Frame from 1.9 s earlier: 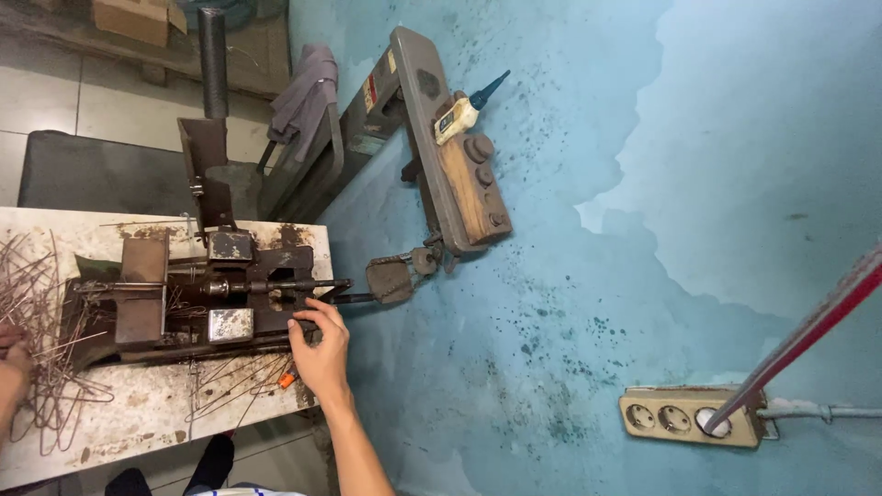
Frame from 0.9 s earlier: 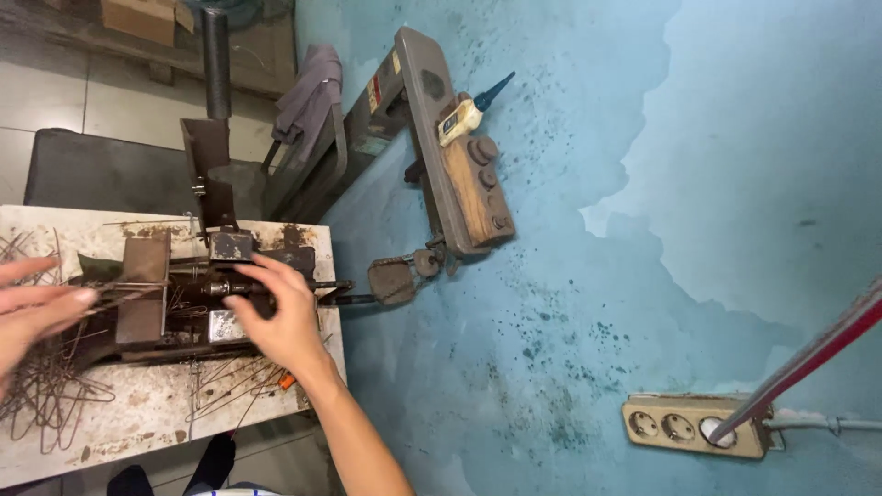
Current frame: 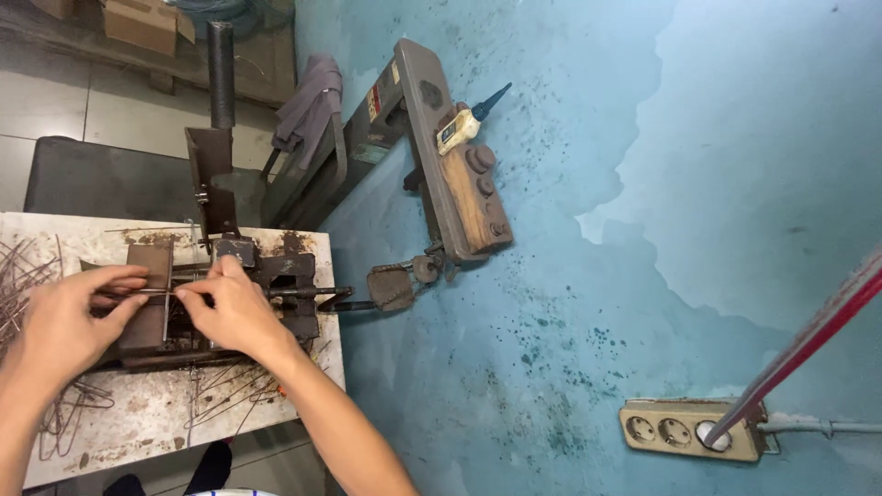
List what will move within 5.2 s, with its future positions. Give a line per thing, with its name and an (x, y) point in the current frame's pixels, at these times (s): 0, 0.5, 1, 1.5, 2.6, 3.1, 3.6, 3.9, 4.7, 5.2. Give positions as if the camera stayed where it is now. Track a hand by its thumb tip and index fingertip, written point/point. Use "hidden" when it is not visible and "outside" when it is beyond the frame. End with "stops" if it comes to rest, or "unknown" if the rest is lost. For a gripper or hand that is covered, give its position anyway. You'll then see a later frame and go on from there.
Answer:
thin copper-colored wire: (160, 291) (170, 291) (173, 289) (166, 291) (180, 293) (180, 296) (178, 294) (178, 300) (172, 314) hidden
left hand: (144, 302)/(145, 271) (143, 337)/(152, 288) (149, 333)/(155, 291) (142, 330)/(146, 291) (151, 326)/(158, 290) (145, 338)/(154, 306) (137, 315)/(146, 310) (150, 310)/(131, 316) (180, 321)/(152, 311) (184, 345)/(176, 290)
right hand: (177, 295)/(181, 285) (167, 297)/(202, 263) (239, 296)/(197, 278) (239, 305)/(184, 281) (197, 310)/(202, 284) (195, 319)/(205, 299) (183, 348)/(198, 307) (187, 356)/(189, 327) (124, 392)/(169, 336) (181, 405)/(198, 356)

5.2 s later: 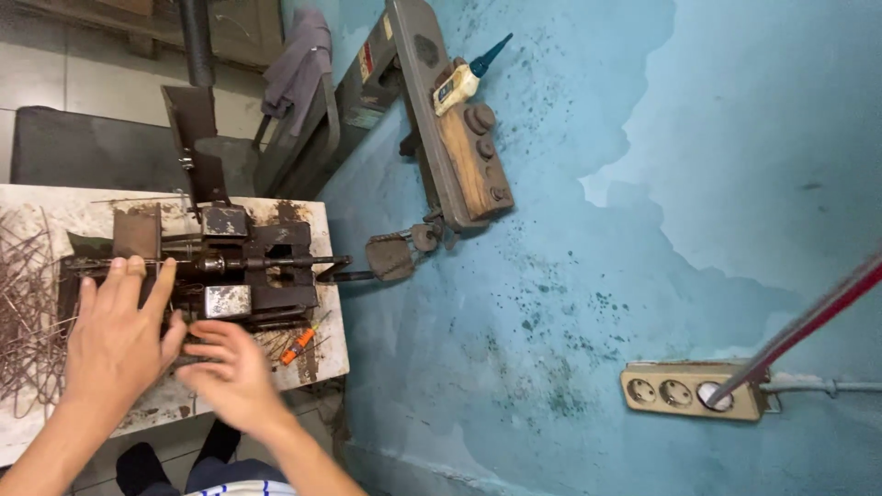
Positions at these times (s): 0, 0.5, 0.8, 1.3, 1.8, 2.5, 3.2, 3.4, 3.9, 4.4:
metal crank handle: (335, 271) (335, 269) (333, 274) (329, 278) (327, 282) (334, 301) (335, 298) (326, 278) (346, 297) (339, 300)
left hand: (180, 316)/(167, 260) (190, 315)/(173, 257) (191, 314)/(174, 258) (184, 317)/(167, 242) (188, 320)/(162, 254) (186, 319)/(164, 263) (187, 320)/(164, 264) (186, 319)/(163, 267) (184, 321)/(164, 267) (197, 332)/(165, 260)
right hand: (180, 375)/(195, 326) (324, 282)/(357, 264) (323, 318)/(331, 285) (308, 320)/(330, 286) (297, 332)/(333, 289) (327, 357)/(345, 312) (282, 348)/(343, 315) (269, 327)/(327, 286) (337, 342)/(344, 328) (336, 320)/(347, 305)

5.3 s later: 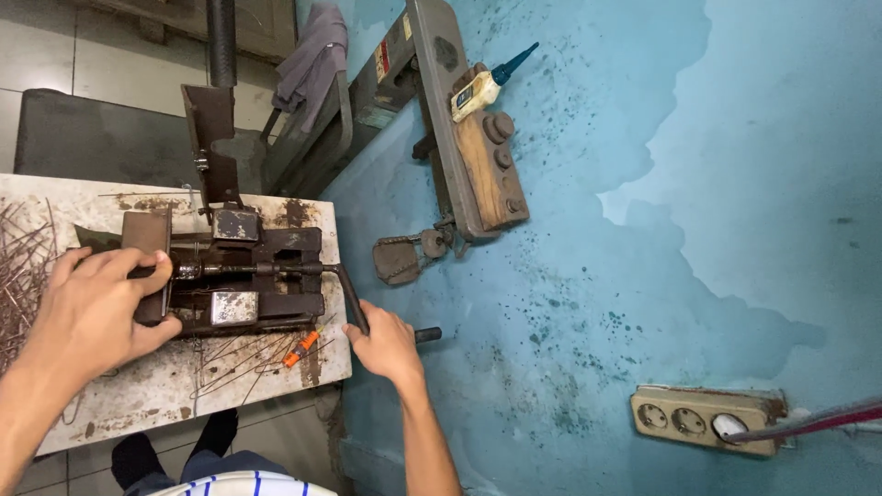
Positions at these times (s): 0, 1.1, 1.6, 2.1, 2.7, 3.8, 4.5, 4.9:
metal crank handle: (353, 302) (338, 308) (337, 276) stops
hinged metal press lever: (215, 103) (215, 103) (215, 103) (215, 103) (227, 129) (244, 275) stops
left hand: (174, 324)/(160, 278) (194, 324)/(171, 269) (199, 332)/(175, 273) (166, 169)/(144, 146) (212, 218)/(197, 160) (209, 299)/(222, 196) (267, 325)/(203, 278) (267, 339)/(236, 293)
right hand: (349, 326)/(353, 326) (320, 348)/(348, 306) (304, 333)/(335, 277) (295, 323)/(332, 287) (293, 323)/(334, 286) (292, 321)/(338, 285) (289, 326)/(337, 281) (287, 328)/(334, 281)

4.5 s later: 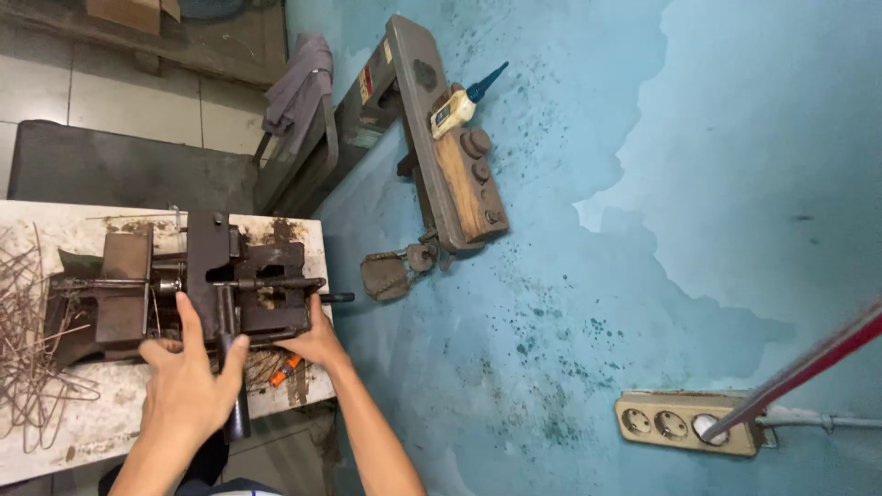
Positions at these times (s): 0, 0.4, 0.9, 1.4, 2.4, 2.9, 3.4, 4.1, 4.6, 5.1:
metal crank handle: (316, 289) (315, 289) (314, 307) (346, 280) (343, 269) (319, 268) (342, 279) (318, 324) (332, 232) (319, 261)
left hand: (241, 335)/(178, 292) (242, 349)/(211, 305) (243, 345)/(214, 300) (243, 348)/(215, 303) (246, 347)/(212, 301) (236, 338)/(207, 296) (242, 345)/(211, 301) (237, 347)/(206, 303) (243, 341)/(210, 297) (244, 342)/(213, 297)
right hand: (270, 339)/(320, 293) (268, 341)/(317, 294) (310, 363)/(316, 349) (382, 281)/(369, 280) (378, 256)/(378, 259) (316, 241)/(314, 237) (384, 288)/(376, 285) (336, 381)/(330, 344) (360, 213)/(354, 182) (314, 240)/(307, 233)

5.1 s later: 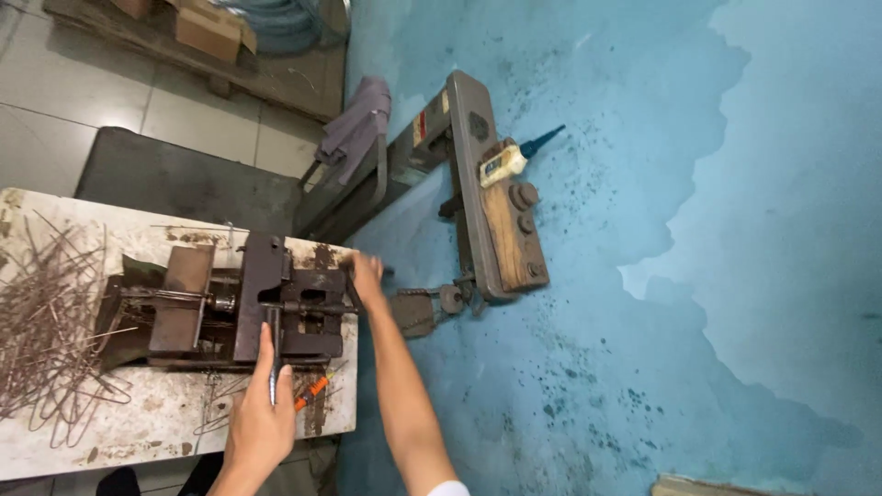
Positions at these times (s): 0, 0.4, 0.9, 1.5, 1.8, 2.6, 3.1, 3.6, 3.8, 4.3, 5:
metal crank handle: (351, 289) (349, 350) (352, 349) (347, 328) (347, 330) (348, 331) (349, 328) (353, 312) (356, 311) (368, 313) (369, 324)
hinged metal press lever: (266, 306) (265, 305) (269, 309) (291, 285) (288, 268) (272, 154) (280, 158) stops
left hand: (285, 370)/(261, 322) (281, 368)/(262, 319) (291, 369)/(265, 320) (293, 385)/(315, 265) (259, 273)/(259, 250) (276, 220)/(260, 160) (239, 263)/(220, 218) (187, 303)/(206, 272) (189, 304)/(215, 270) (188, 302)/(211, 272) (186, 308)/(207, 276)
right hand: (350, 268)/(344, 260) (356, 400)/(346, 390) (346, 395)/(350, 396) (328, 365)/(339, 349) (326, 368)/(342, 348) (328, 368)/(339, 361) (331, 369)/(347, 341) (352, 316)/(352, 311) (359, 316)/(354, 311) (367, 321)/(370, 306) (238, 312)/(234, 301)

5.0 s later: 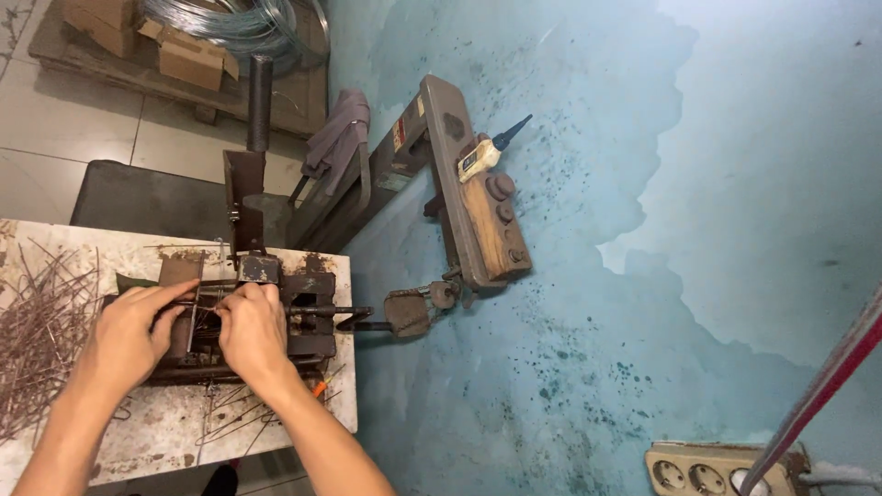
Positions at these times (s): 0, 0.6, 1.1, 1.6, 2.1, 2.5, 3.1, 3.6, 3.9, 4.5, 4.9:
thin copper-colored wire: (207, 309) (208, 304) (345, 344) (299, 387) (283, 402) (270, 412) (260, 426) (264, 430) (263, 434) hidden hidden
thin copper-colored wire: hidden hidden hidden hidden hidden hidden hidden (105, 356) (105, 353) (92, 362) (86, 361)
left hand: (173, 312)/(192, 280) (175, 314)/(187, 276) (48, 371)/(32, 353) (68, 349)/(72, 345) (75, 344)/(86, 330) (99, 340)/(98, 316) (98, 329)/(93, 303) (76, 366)/(92, 342) (76, 352)/(76, 331) (43, 400)/(43, 370) (63, 394)/(75, 372)
right hand: (223, 312)/(219, 303) (224, 311)/(226, 294) (350, 349)/(347, 342) (315, 385)/(314, 380) (301, 403)/(296, 396) (287, 409)/(286, 407) (272, 419)/(268, 415) (273, 422)/(271, 421) (270, 427)/(267, 423) (329, 344)/(332, 327) (293, 314)/(296, 292)

